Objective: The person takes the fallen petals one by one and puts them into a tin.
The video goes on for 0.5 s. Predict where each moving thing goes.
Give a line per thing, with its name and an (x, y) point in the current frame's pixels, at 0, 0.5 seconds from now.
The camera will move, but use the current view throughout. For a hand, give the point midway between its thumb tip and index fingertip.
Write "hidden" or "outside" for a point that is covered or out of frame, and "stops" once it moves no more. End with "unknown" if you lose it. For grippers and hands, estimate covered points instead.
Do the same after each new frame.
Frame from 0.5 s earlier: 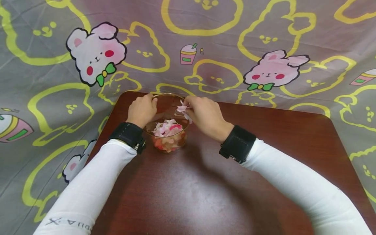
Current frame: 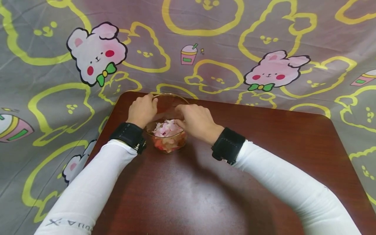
right hand: (169, 116) (181, 117)

